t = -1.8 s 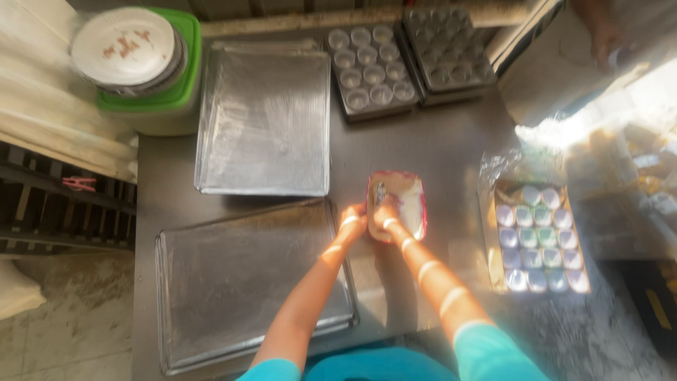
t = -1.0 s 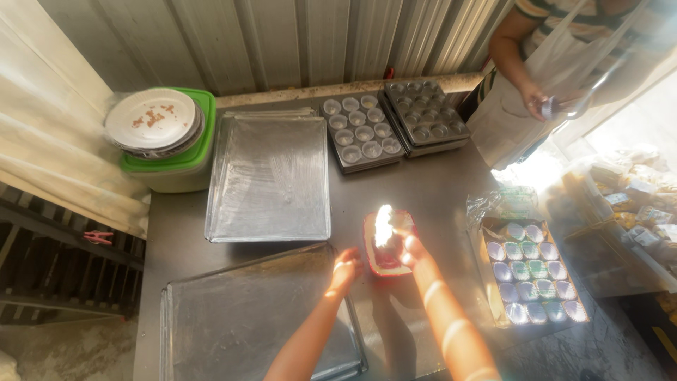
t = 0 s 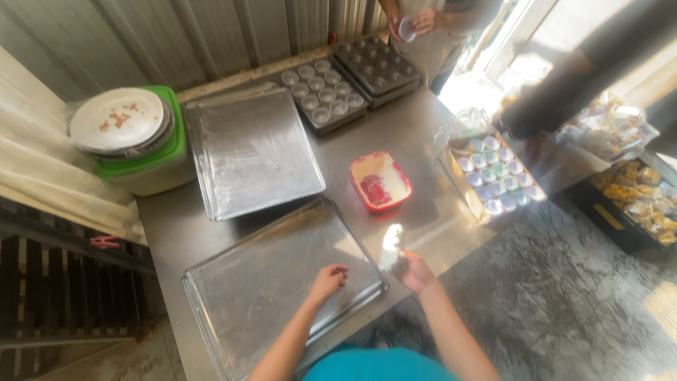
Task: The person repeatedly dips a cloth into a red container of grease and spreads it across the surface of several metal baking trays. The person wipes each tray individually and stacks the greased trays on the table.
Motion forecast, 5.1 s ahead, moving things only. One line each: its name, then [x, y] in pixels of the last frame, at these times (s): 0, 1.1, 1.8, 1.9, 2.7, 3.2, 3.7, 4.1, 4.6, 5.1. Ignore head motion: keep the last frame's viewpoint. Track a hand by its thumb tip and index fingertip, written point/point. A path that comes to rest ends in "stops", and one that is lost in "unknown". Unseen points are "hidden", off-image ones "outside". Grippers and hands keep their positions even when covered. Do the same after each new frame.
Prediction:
greasy white cloth: [391, 248] [391, 247] [411, 245] [441, 251] [628, 323] outside outside outside outside outside
left hand: [342, 275]/[349, 269] [341, 285]/[346, 281] [354, 281]/[359, 277] [369, 279]/[373, 274] [521, 311]/[520, 307] [566, 335]/[568, 324] [613, 295]/[606, 294] outside outside/[659, 271] outside
right hand: [400, 250]/[388, 250] [399, 250]/[389, 247] [421, 249]/[411, 245] [451, 254]/[441, 248] [641, 330]/[629, 318] outside outside outside outside outside

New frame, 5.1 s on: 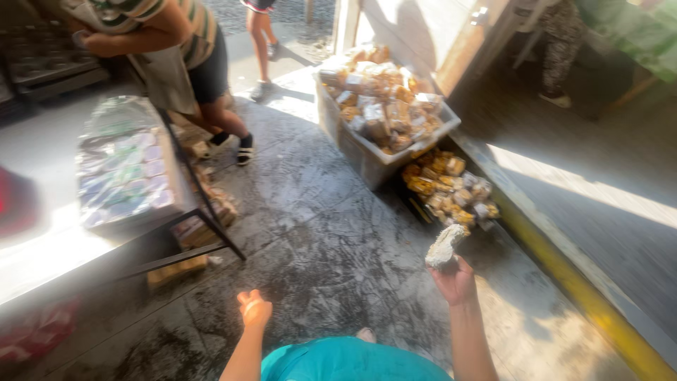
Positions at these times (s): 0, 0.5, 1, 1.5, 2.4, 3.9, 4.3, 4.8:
greasy white cloth: [445, 246] [195, 236] outside outside outside outside outside outside
left hand: [267, 302]/[258, 290] [136, 350]/[139, 340] outside outside outside outside outside outside
right hand: [455, 252]/[445, 242] [205, 233]/[193, 230] outside outside outside outside outside outside

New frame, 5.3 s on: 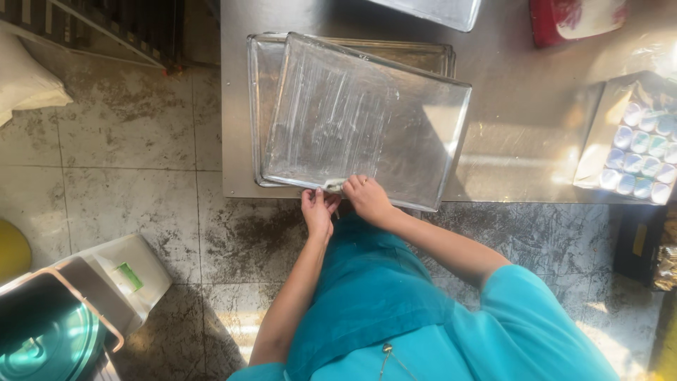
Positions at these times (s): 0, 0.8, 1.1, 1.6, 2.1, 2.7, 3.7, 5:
greasy white cloth: [335, 186] [363, 191] [414, 97] [386, 197] [420, 120] [447, 73] [345, 181] [289, 170]
left hand: [318, 188]/[319, 189] [345, 191]/[345, 191] [347, 194]/[345, 194] [348, 191]/[345, 192] [352, 194]/[347, 194] [356, 189]/[352, 189] [331, 189]/[330, 188] [338, 189]/[328, 180]
right hand: [353, 193]/[350, 186] [380, 195]/[378, 188] [425, 110]/[421, 88] [407, 204]/[400, 192] [434, 131]/[431, 133] [455, 84]/[460, 70] [362, 186]/[359, 179] [310, 176]/[307, 167]

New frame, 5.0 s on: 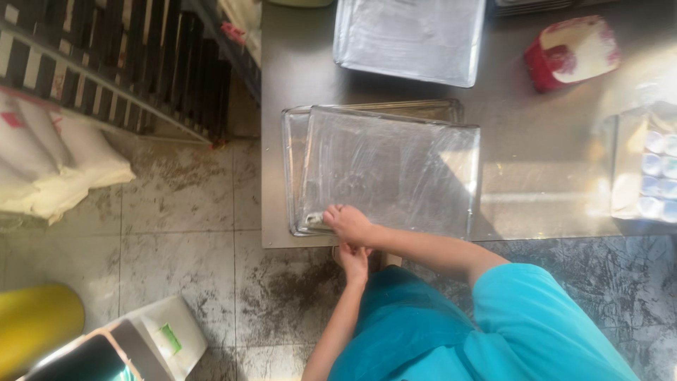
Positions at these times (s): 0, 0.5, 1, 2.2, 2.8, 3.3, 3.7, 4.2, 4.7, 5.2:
greasy white cloth: [316, 220] [463, 197] [562, 228] [601, 246] [549, 192] [485, 168] [453, 192] [411, 172] [326, 119] [320, 212]
metal baking tray: [390, 175] [388, 183] [424, 197] [460, 9] [427, 17] stops
metal baking tray: [297, 159] [297, 159] [297, 159] [297, 159] [297, 159] [374, 180] [361, 184] [382, 176] [390, 172] [394, 172]
left hand: [362, 235]/[353, 228] [358, 239]/[349, 236] [350, 266]/[353, 256] [475, 96]/[477, 97] [444, 116]/[442, 118] [431, 213]/[414, 185] [421, 233]/[415, 204] [347, 239]/[349, 245] [319, 233]/[318, 233] [311, 234]/[321, 232]
right hand: [335, 224]/[332, 216] [467, 210]/[472, 206] [564, 232]/[570, 217] [605, 244]/[601, 237] [556, 196]/[552, 187] [490, 172]/[485, 165] [458, 192]/[454, 179] [412, 177]/[409, 164] [345, 126]/[340, 117] [336, 223]/[332, 213]

